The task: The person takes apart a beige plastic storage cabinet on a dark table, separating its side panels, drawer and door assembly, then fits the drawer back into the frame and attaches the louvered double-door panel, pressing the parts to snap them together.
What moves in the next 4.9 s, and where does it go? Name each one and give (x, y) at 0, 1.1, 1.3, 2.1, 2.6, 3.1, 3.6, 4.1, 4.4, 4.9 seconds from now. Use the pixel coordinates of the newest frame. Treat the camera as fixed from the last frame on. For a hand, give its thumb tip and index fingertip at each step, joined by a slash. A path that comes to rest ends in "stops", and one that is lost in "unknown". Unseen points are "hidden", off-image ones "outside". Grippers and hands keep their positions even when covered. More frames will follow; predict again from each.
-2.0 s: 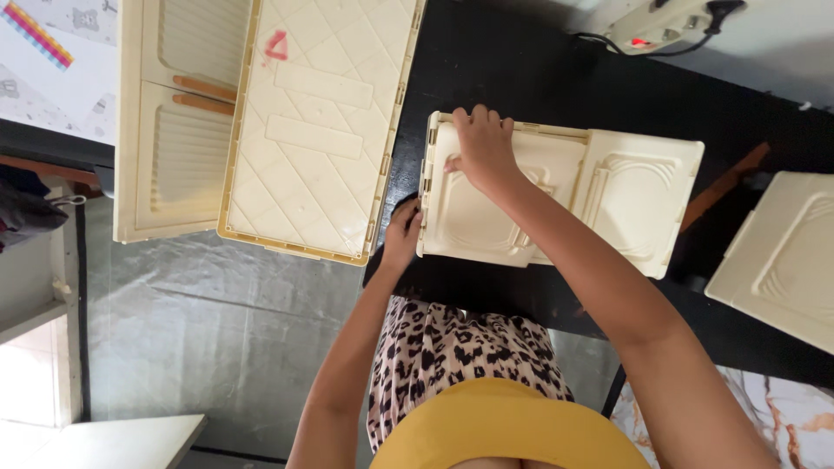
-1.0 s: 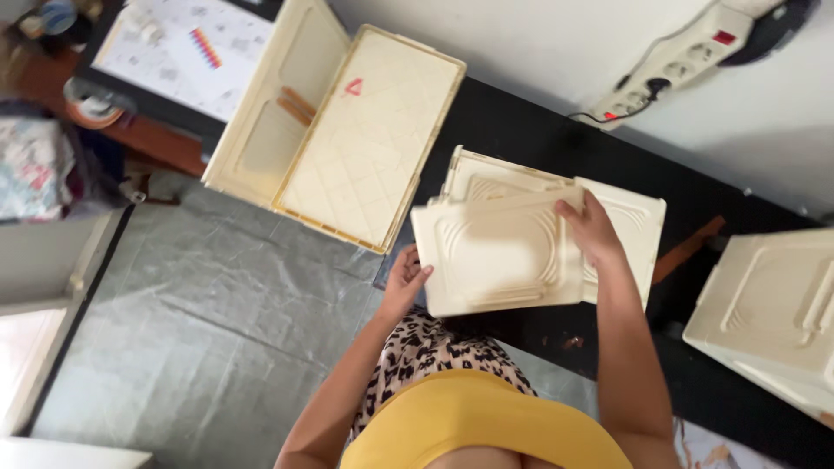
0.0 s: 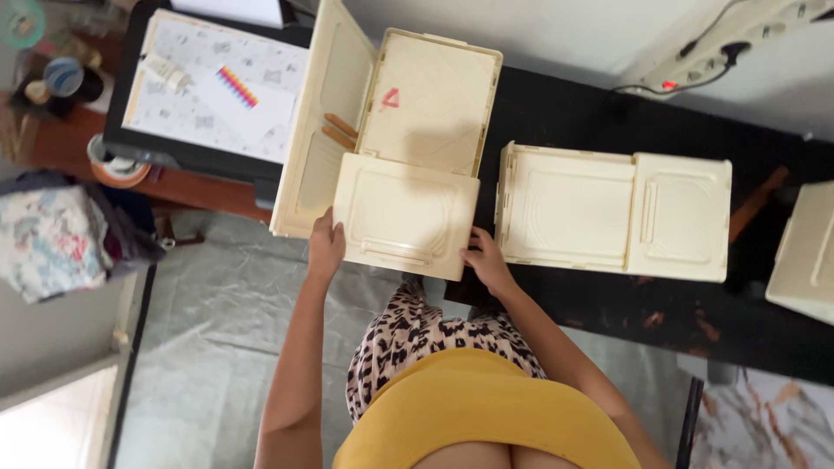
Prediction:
small beige side panel with handle: (405, 216) (403, 215) (403, 216) (421, 222) stops
small beige side panel with handle: (679, 216) (679, 216) (679, 216) (679, 216) (679, 216) (661, 225) (645, 238) (665, 243) (654, 245) (645, 243)
left hand: (340, 222)/(333, 202) (358, 227)/(340, 201) (370, 230)/(358, 200) (542, 284)/(552, 258) (561, 284)/(563, 257) (581, 243)/(579, 216) (576, 249)/(562, 224) (653, 214)/(653, 190) (665, 229)/(661, 194) (665, 237)/(654, 195)
right hand: (457, 245)/(462, 223) (453, 243)/(467, 221) (460, 250)/(469, 232) (630, 332)/(627, 321) (680, 309)/(678, 299) (680, 259)/(689, 249) (656, 277)/(667, 267) (671, 234)/(677, 219) (656, 241)/(662, 220) (651, 243)/(657, 221)

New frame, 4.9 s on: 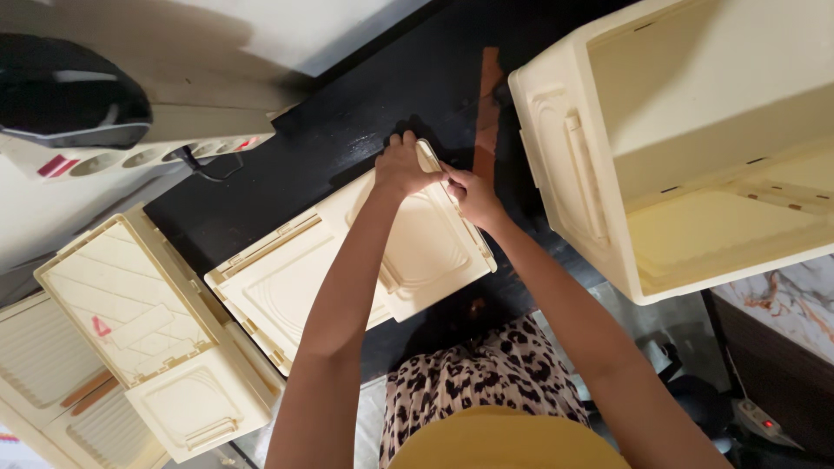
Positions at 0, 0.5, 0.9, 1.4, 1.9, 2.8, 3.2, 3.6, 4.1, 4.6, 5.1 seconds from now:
left hand: (447, 179)/(412, 135) (445, 182)/(407, 146) (444, 181)/(402, 151) (445, 182)/(403, 150) (447, 182)/(412, 150) (450, 193)/(410, 151) (451, 191)/(410, 150) (382, 168)/(354, 150) (357, 249)/(352, 247) (388, 275)/(389, 294) (380, 283)/(388, 276)
right hand: (446, 186)/(437, 158) (445, 191)/(439, 175) (445, 192)/(438, 177) (444, 188)/(441, 178) (445, 188)/(441, 176) (466, 234)/(468, 216) (467, 235)/(468, 217) (479, 246)/(475, 229) (485, 260)/(480, 236) (485, 254)/(482, 232) (482, 251)/(476, 229)

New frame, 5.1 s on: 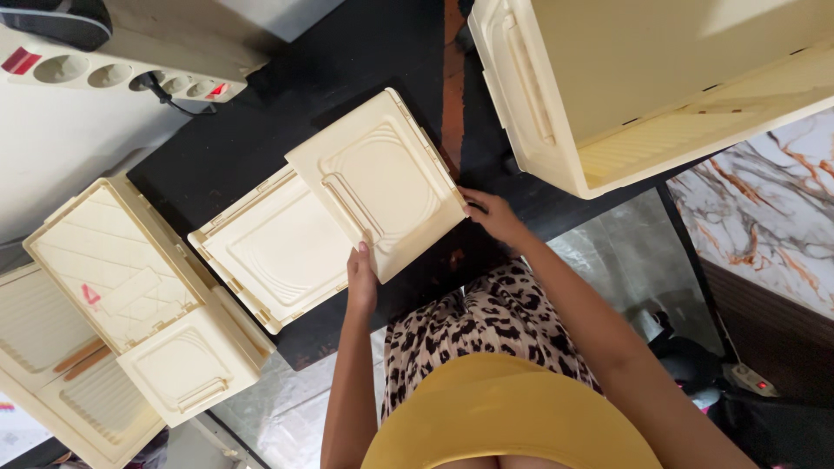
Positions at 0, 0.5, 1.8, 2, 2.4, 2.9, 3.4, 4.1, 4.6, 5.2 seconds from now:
small beige side panel with handle: (377, 182) (376, 181) (346, 198) (354, 213) (354, 233) (301, 302) (206, 348) (197, 353) (200, 354) (189, 366)
left hand: (364, 240)/(372, 237) (357, 195)/(354, 186) (328, 225)/(321, 209) (338, 235)/(335, 220) (324, 279)/(329, 250) (285, 344)/(287, 334) (223, 390)/(224, 381) (217, 381)/(211, 377) (218, 380)/(214, 383) (254, 336)/(222, 335)
right hand: (463, 206)/(457, 186) (447, 174)/(445, 162) (458, 161)/(448, 154) (447, 176)/(436, 184) (437, 190)/(421, 177) (370, 247)/(347, 213) (292, 293)/(272, 257) (260, 309)/(247, 274) (264, 312)/(249, 280) (333, 273)/(331, 266)

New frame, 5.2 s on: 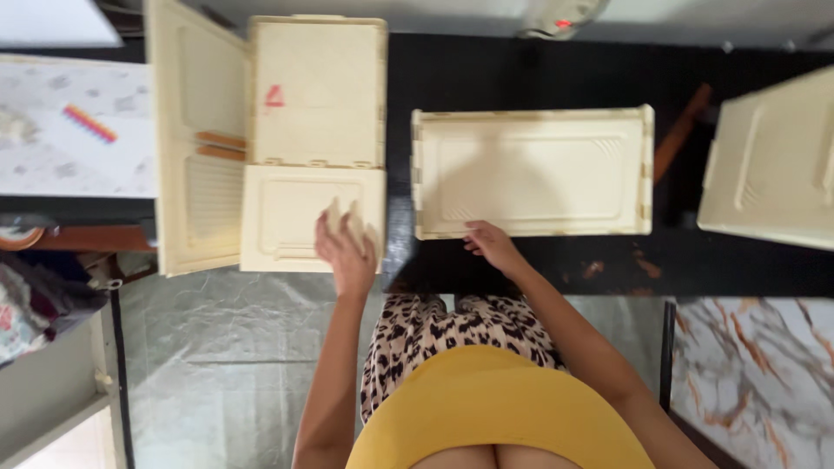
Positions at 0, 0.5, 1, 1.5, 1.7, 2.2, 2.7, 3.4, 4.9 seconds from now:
long beige embossed panel: (532, 175) (532, 175) (532, 175) (535, 168) (539, 171) (557, 188) (557, 178) (535, 165) (540, 169)
left hand: (363, 235)/(341, 215) (425, 233)/(398, 218) (422, 237)/(404, 219) (429, 241)/(414, 221) (424, 240)/(411, 215) (437, 215)/(427, 193) (442, 217)/(434, 194) (452, 240)/(430, 227) (446, 253)/(428, 239)
right hand: (467, 225)/(459, 221) (564, 242)/(556, 236) (516, 151)/(507, 138) (489, 139)/(487, 122) (499, 142)/(498, 127) (489, 180)/(470, 146) (436, 206)/(426, 197) (436, 197)/(433, 195) (458, 245)/(437, 224)

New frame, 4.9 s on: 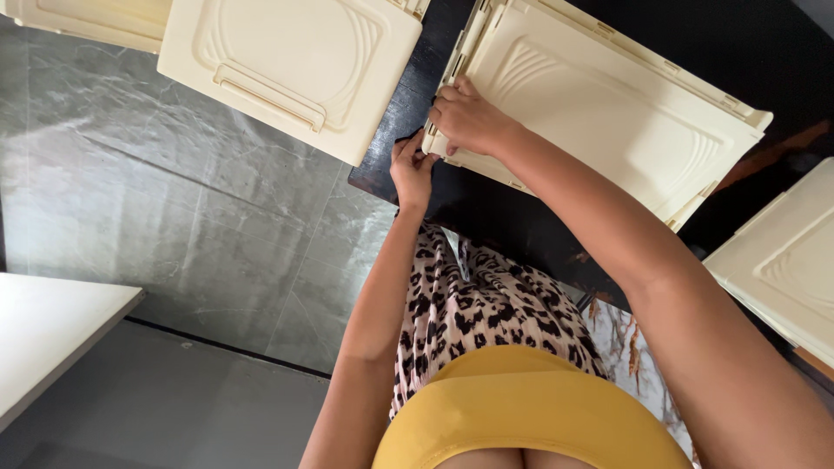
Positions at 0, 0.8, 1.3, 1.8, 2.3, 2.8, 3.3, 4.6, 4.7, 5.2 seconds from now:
long beige embossed panel: (593, 115) (586, 116) (551, 111) (546, 101) (547, 100) (570, 111) (592, 107) (525, 95) (503, 44) outside
left hand: (434, 157)/(422, 131) (415, 147)/(399, 140) (400, 127)/(399, 124) (387, 115)/(388, 114) (388, 119)/(381, 112) (431, 127)/(423, 110) (429, 126)/(424, 116) (267, 41)/(325, 15) (270, 39)/(349, 12) (366, 113)/(376, 75)
right hand: (453, 156)/(442, 120) (425, 127)/(427, 110) (441, 156)/(440, 132) (544, 229)/(568, 209) (541, 223)/(566, 202) (545, 225)/(569, 203) (565, 221)/(580, 199) (689, 157)/(693, 124) (657, 153)/(663, 118) (477, 115)/(474, 94)

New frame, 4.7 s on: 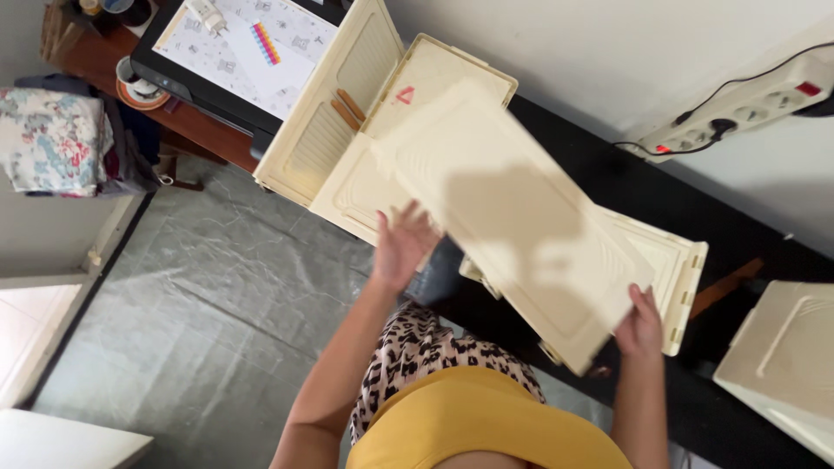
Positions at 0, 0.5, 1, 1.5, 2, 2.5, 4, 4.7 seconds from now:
long beige embossed panel: (511, 221) (459, 135) (439, 162) (419, 153) (414, 150) (415, 150) (421, 143) (421, 143)
left hand: (378, 210)/(419, 200) (427, 254)/(432, 234) (353, 250)/(366, 226) (337, 217)/(328, 198) (333, 216)/(322, 195) (329, 215)/(322, 195) (358, 206)/(349, 179) (493, 236)/(505, 215)
right hand: (634, 287)/(631, 266) (499, 260)/(495, 247) (473, 248)/(477, 228) (432, 219)/(446, 200) (425, 221)/(449, 209) (426, 219)/(446, 206) (449, 232)/(462, 218) (544, 320)/(541, 313)

